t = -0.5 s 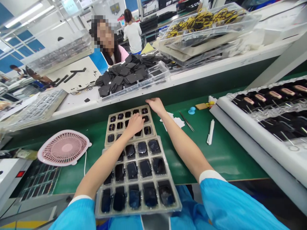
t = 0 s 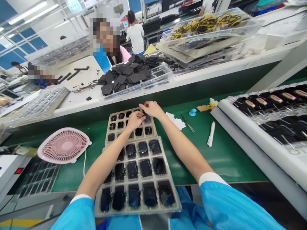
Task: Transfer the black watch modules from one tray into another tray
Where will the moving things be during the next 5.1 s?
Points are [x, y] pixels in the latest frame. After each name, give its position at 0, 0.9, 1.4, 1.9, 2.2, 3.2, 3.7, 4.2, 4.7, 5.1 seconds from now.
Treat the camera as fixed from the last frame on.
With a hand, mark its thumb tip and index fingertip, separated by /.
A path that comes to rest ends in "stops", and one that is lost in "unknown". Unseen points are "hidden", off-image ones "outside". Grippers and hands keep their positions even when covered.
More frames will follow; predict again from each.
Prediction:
black watch module: [148, 130] [148, 130] [150, 132] [134, 111] [141, 112] [149, 133] stops
black watch module: [139, 132] [139, 132] [139, 132] [139, 132] [139, 132] [140, 133] [131, 120] [138, 126] [139, 135] [139, 135]
left hand: [145, 117]/[144, 116] [146, 120]/[146, 119] [149, 132]/[147, 130] [138, 111]/[134, 112] [141, 112]/[137, 112] [139, 134]/[138, 131] [135, 121]/[132, 120] [137, 125]/[136, 124] [137, 122]/[136, 121] [138, 122]/[138, 118]
right hand: [139, 106]/[145, 110] [157, 93]/[159, 98] [147, 95]/[151, 101] [133, 106]/[139, 112] [144, 96]/[146, 105] [136, 103]/[144, 111] [128, 116]/[134, 121] [142, 100]/[145, 108] [141, 103]/[145, 109] [136, 110]/[143, 116]

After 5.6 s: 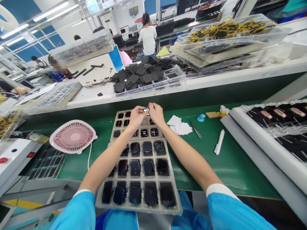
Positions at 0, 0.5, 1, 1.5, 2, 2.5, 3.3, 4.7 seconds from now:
black watch module: [146, 111] [144, 122] stops
left hand: [148, 111]/[145, 109] [144, 120]/[144, 117] [146, 114]/[143, 113] [151, 111]/[150, 107] [153, 107]/[146, 107] [145, 113]/[144, 111] [135, 114]/[136, 109] [132, 121]/[133, 119]
right hand: [150, 103]/[149, 110] [157, 98]/[158, 105] [149, 103]/[156, 111] [147, 106]/[151, 112] [159, 103]/[158, 108] [165, 97]/[168, 105] [152, 97]/[157, 109] [153, 98]/[157, 107]

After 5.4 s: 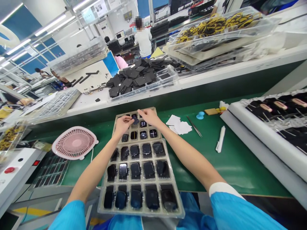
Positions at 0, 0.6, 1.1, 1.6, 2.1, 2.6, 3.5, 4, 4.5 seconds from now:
black watch module: [135, 120] [140, 114] [134, 126] stops
black watch module: [134, 135] [134, 135] [134, 135] [134, 135] [135, 128] [137, 117] [134, 137] stops
black watch module: [125, 137] [125, 137] [125, 137] hidden hidden hidden [125, 139] [133, 120] [132, 123]
left hand: [135, 120]/[133, 119] [144, 115]/[139, 115] [134, 123]/[134, 123] [133, 136]/[133, 135] [135, 129]/[131, 127] [138, 118]/[133, 117] [124, 138]/[124, 136] [135, 122]/[132, 122] [131, 123]/[128, 122]
right hand: [137, 110]/[145, 117] [141, 108]/[144, 115] [154, 98]/[155, 104] [148, 101]/[156, 108] [135, 111]/[144, 117] [139, 105]/[143, 114] [140, 107]/[146, 115] [132, 114]/[139, 121] unknown

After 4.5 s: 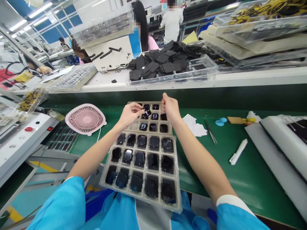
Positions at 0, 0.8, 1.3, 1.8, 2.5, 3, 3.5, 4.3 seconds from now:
black watch module: [146, 111] [138, 121] [134, 126] stops
black watch module: [137, 114] [137, 114] hidden hidden [137, 115] [148, 107] [148, 106] [136, 115]
left hand: [145, 111]/[142, 110] [140, 122]/[142, 121] [148, 110]/[150, 111] [146, 107]/[148, 104] [138, 115]/[136, 113] [149, 110]/[147, 108] [148, 105]/[146, 103] [138, 105]/[138, 105]

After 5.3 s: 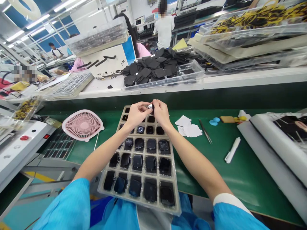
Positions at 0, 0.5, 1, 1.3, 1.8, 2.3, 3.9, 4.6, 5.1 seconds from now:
black watch module: [151, 107] [134, 109] [136, 111] [136, 111] [136, 111] [136, 111] [136, 111] hidden hidden
black watch module: hidden hidden [128, 110] [127, 108] [148, 106] [130, 107] [128, 111] stops
black watch module: [125, 118] [125, 118] [125, 118] [125, 118] [125, 118] [125, 118] [125, 116] [145, 112] [126, 112]
left hand: [155, 110]/[153, 106] [133, 109]/[134, 106] [127, 110]/[128, 108] [127, 108]/[127, 106] [153, 109]/[149, 107] [130, 107]/[130, 105] [126, 117]/[125, 114] [151, 114]/[142, 114] [125, 112]/[123, 110]
right hand: [152, 99]/[152, 108] [161, 91]/[164, 105] [156, 91]/[162, 106] [145, 101]/[158, 110] [149, 100]/[151, 110] [159, 91]/[163, 105] unknown

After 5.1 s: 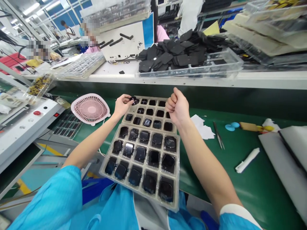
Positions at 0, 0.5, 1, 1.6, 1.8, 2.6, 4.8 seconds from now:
black watch module: [134, 100] [133, 109] stops
black watch module: [129, 117] [129, 117] [129, 117] [128, 117] [128, 112] [157, 103] [130, 118]
left hand: [134, 101]/[132, 98] [131, 108]/[133, 106] [128, 116]/[127, 115] [128, 117]/[127, 116] [129, 111]/[126, 110] [160, 104]/[156, 104] [121, 117]/[122, 119]
right hand: [175, 81]/[178, 100] [172, 85]/[179, 100] [171, 84]/[178, 100] [169, 84]/[176, 101] [153, 96]/[166, 107] [160, 93]/[160, 106] outside

